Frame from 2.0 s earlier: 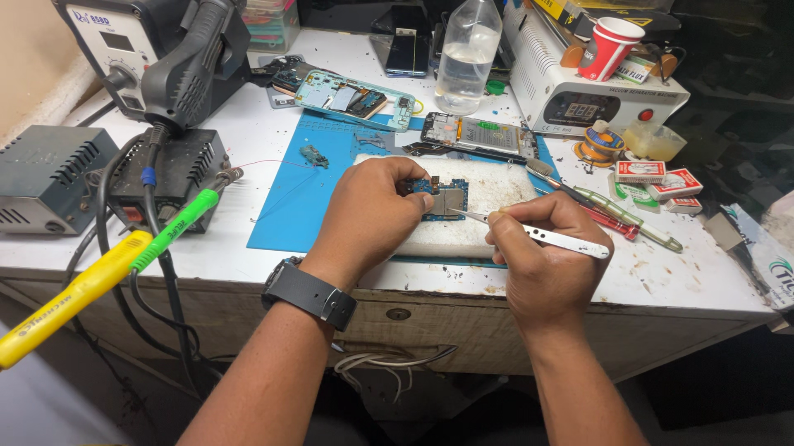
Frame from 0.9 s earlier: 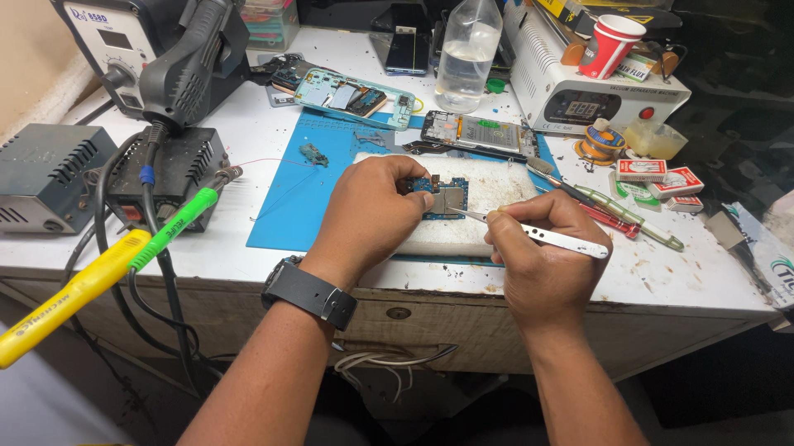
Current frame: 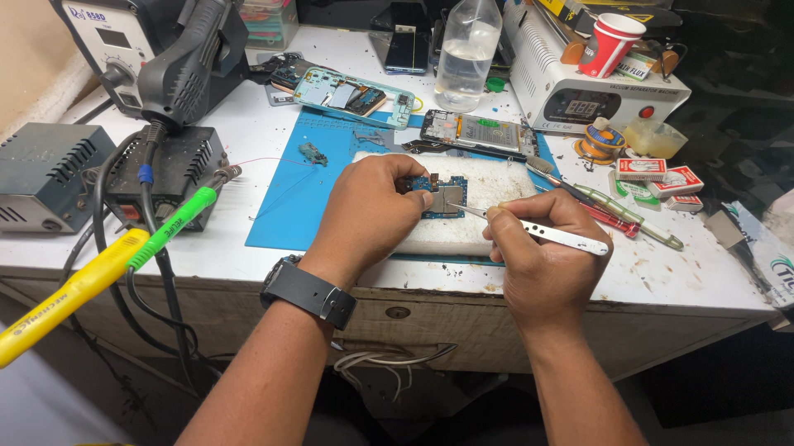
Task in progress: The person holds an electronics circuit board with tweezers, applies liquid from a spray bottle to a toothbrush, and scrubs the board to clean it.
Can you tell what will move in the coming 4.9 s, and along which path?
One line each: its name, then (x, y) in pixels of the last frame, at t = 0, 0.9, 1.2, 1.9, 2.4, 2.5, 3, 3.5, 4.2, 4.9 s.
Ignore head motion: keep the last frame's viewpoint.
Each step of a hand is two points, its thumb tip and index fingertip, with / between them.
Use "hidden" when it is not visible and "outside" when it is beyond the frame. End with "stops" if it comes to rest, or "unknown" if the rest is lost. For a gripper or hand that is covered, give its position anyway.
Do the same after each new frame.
metal tweezers: (535, 228) (533, 229) (534, 230) (555, 226) (621, 222) (615, 236) (586, 242) stops
green and white toothbrush: (617, 208) (617, 208) (617, 208) (617, 208) (617, 208) (617, 208) (637, 211) (649, 126) (712, 52) hidden
clear spray bottle: (468, 51) (468, 51) (468, 51) (468, 51) (468, 51) (468, 51) (468, 51) (468, 51) (494, 33) (581, 104)
left hand: (428, 197)/(425, 181) (430, 196)/(425, 180) (431, 196)/(425, 181) (430, 198)/(426, 182) (428, 199)/(430, 175) (426, 200)/(428, 172) (429, 195)/(423, 157) (417, 145)/(409, 102) outside outside
right hand: (498, 210)/(504, 218) (498, 210)/(503, 217) (496, 210)/(504, 217) (513, 207)/(514, 214) (608, 239)/(600, 211) (594, 244)/(582, 219) (630, 197)/(618, 180) (652, 153)/(639, 131) (649, 145)/(647, 131) (580, 171)/(536, 144)

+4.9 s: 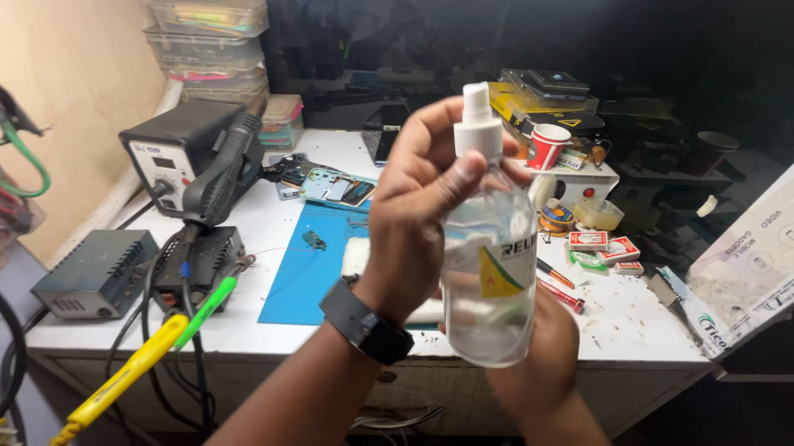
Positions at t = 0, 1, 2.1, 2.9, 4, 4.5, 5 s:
green and white toothbrush: hidden (522, 280) (562, 272) (566, 259) (616, 296) (562, 307) (495, 337)
clear spray bottle: (489, 248) (421, 282) (427, 266) (434, 261) (419, 150) (424, 151) (435, 162)
small blue circuit board: (408, 292) (408, 292) (408, 292) (408, 292) (408, 292) (408, 292) (427, 294)
left hand: (477, 152)/(482, 99) (479, 224)/(462, 159) (482, 213)/(475, 157) (492, 209)/(490, 155) (429, 116)/(418, 95) (437, 125)/(409, 82) (423, 308)/(412, 271)
right hand: (510, 280)/(478, 257) (526, 268)/(503, 214) (555, 256)/(519, 198) (556, 242)/(520, 193) (628, 316)/(610, 271) (587, 319)/(563, 286) (508, 357)/(501, 312)

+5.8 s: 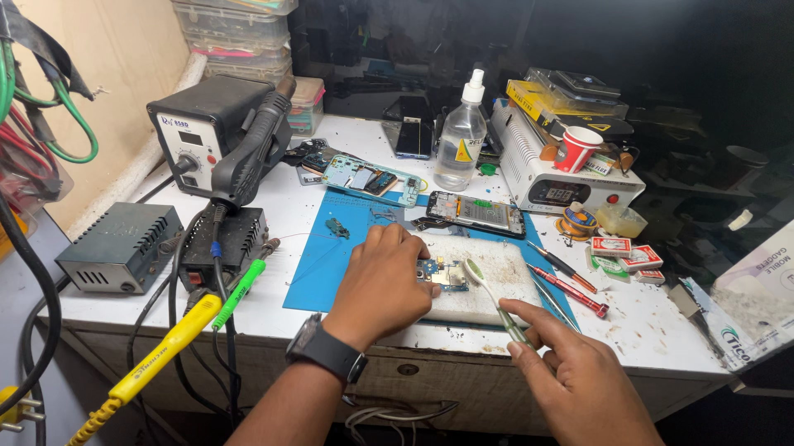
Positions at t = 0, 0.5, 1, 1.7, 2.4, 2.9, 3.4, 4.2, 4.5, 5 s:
green and white toothbrush: (509, 321) (491, 327) (484, 332) (477, 337) (487, 321) (488, 338) (491, 335) (495, 339) (495, 330) (496, 341)
right hand: (510, 346)/(509, 304) (491, 339)/(485, 298) (489, 360)/(482, 315) (488, 361)/(481, 316) (494, 347)/(487, 309) (492, 365)/(481, 319) (496, 362)/(482, 316) (502, 362)/(488, 321) (502, 354)/(491, 312) (504, 369)/(489, 326)

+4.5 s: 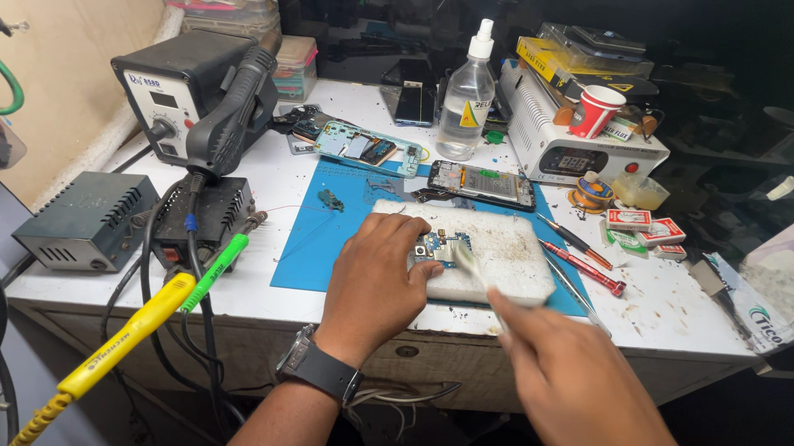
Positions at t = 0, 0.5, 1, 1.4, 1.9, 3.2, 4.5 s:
green and white toothbrush: (496, 310) (497, 321) (483, 298) (483, 301) (479, 291) (480, 296) (491, 314)
right hand: (503, 336)/(492, 290) (505, 351)/(489, 304) (485, 326)/(477, 283) (483, 329)/(473, 286) (485, 324)/(480, 280) (487, 331)/(477, 290) (489, 338)/(481, 293)

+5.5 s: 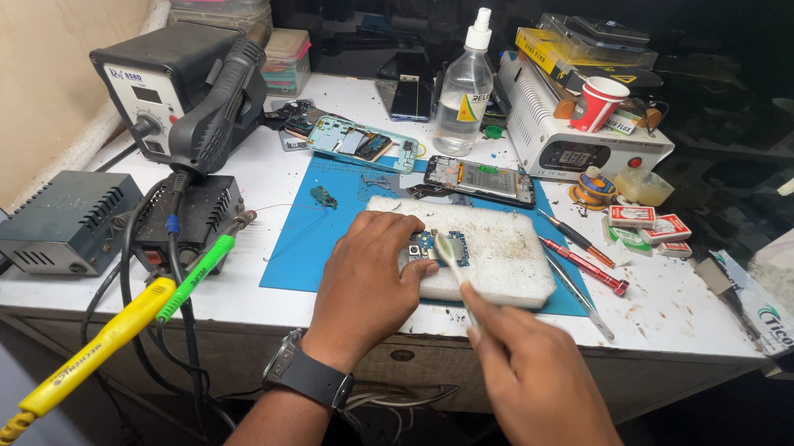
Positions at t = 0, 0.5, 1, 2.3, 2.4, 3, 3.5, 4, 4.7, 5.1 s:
green and white toothbrush: (469, 305) (489, 317) (495, 295) (483, 311) (518, 301) (468, 318) (466, 291) (466, 313) (471, 316) (490, 315)
left hand: (431, 265)/(418, 232) (431, 264)/(418, 234) (432, 263)/(419, 231) (415, 274)/(418, 233) stops
right hand: (481, 333)/(476, 290) (493, 342)/(482, 294) (498, 322)/(494, 283) (491, 335)/(476, 292) (512, 322)/(495, 284) (478, 345)/(468, 302) (470, 312)/(464, 275) (481, 343)/(467, 294) (480, 342)/(471, 297) (497, 330)/(485, 287)

